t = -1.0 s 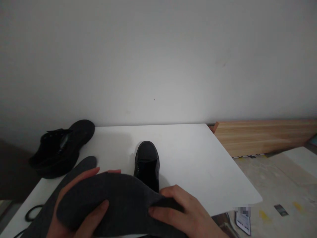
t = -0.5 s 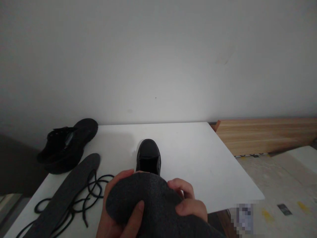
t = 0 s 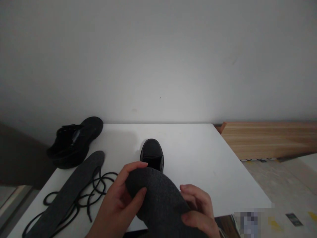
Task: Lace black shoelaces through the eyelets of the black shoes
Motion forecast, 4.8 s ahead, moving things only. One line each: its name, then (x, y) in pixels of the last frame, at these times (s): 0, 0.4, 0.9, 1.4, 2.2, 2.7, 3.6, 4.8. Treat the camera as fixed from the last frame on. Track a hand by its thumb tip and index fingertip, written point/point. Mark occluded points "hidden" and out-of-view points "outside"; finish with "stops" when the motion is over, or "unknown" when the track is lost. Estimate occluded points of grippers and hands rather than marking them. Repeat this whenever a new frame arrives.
dark gray insole: (162, 202) (159, 193) (155, 183) (169, 159) (185, 185) (169, 179) hidden hidden
black shoe: (152, 157) (152, 157) (148, 179) (161, 182) (160, 173) (162, 175) (161, 173) (157, 173)
left hand: (145, 184)/(143, 167) (141, 183)/(140, 170) (146, 166)/(149, 154) (153, 160)/(151, 167) (153, 167)/(157, 158) (151, 172)/(156, 159) stops

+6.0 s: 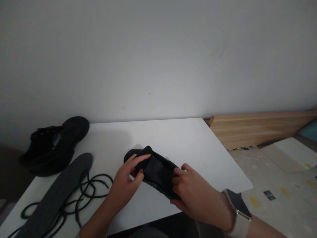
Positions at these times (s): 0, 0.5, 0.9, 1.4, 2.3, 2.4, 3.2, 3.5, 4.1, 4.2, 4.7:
black shoe: (155, 173) (151, 170) (148, 169) (146, 171) (148, 177) (148, 177) (148, 177) (148, 177) (148, 177) (148, 177) (150, 171)
black shoelace: (89, 190) (89, 190) (89, 190) (93, 191) (101, 196) (102, 196) (155, 155) (167, 146) (172, 157) (173, 150) (183, 141)
left hand: (141, 170)/(150, 156) (143, 165)/(153, 157) (132, 209)/(145, 195) (93, 181)/(88, 168) (100, 178)/(106, 178) (99, 177)/(105, 176) unknown
right hand: (171, 203)/(178, 198) (140, 209)/(145, 199) (141, 203)/(140, 200) (134, 199)/(141, 197) (102, 213)/(101, 208) (105, 206)/(104, 208) unknown

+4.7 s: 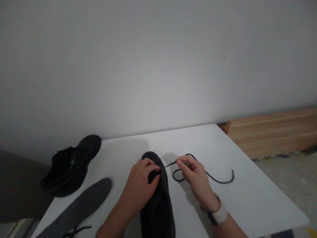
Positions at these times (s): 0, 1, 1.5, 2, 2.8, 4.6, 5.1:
black shoe: (158, 195) (155, 199) (152, 202) (149, 201) (148, 204) (145, 209) (145, 209)
black shoelace: (192, 159) (191, 161) (178, 164) (174, 161) (173, 163) (148, 177) hidden
left hand: (156, 175)/(161, 172) (144, 170)/(148, 172) (145, 184)/(140, 169) (132, 188)/(138, 178) (136, 181)/(139, 177) unknown
right hand: (176, 160)/(176, 164) (166, 167)/(162, 166) (145, 170)/(145, 171) (148, 175)/(144, 177) (143, 174)/(139, 178) (258, 165)/(254, 166) unknown

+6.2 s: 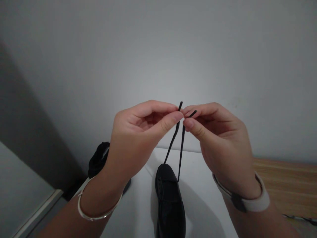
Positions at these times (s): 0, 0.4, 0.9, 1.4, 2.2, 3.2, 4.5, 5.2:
black shoelace: (179, 171) (180, 170) (184, 169) (176, 167) (169, 179) stops
left hand: (179, 113)/(180, 113) (191, 115)/(191, 117) (195, 137)/(190, 125) (139, 126)/(138, 127) (118, 162)/(119, 160) (156, 184)/(160, 186) stops
right hand: (181, 120)/(188, 118) (183, 126)/(191, 123) (187, 126)/(197, 126) (229, 129)/(232, 132) (227, 175)/(228, 173) (183, 183)/(182, 186) (181, 184)/(178, 187) (181, 184)/(179, 188)

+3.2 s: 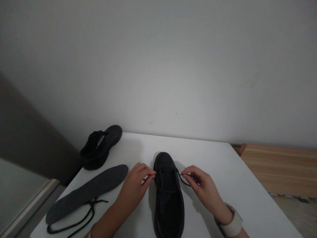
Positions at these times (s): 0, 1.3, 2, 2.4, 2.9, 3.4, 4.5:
left hand: (153, 174)/(157, 177) (153, 175)/(157, 177) (155, 174)/(157, 176) (153, 175)/(158, 179) (156, 175)/(159, 178) (159, 182)/(161, 173) (154, 176)/(160, 175)
right hand: (183, 174)/(182, 176) (180, 174)/(177, 177) (181, 174)/(178, 178) (180, 175)/(177, 178) (180, 175)/(177, 178) (175, 186)/(174, 177) (182, 184)/(173, 174)

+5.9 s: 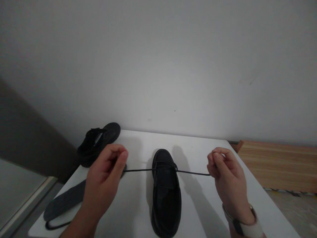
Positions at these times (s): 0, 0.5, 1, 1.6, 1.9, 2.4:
left hand: (128, 152)/(128, 155) (156, 166)/(158, 166) (155, 180)/(154, 189) (164, 191)/(164, 203) (164, 198)/(163, 210) (163, 203)/(160, 211)
right hand: (213, 152)/(213, 153) (174, 167)/(172, 167) (177, 180)/(180, 189) (177, 194)/(178, 206) (181, 201)/(189, 210) (182, 209)/(189, 213)

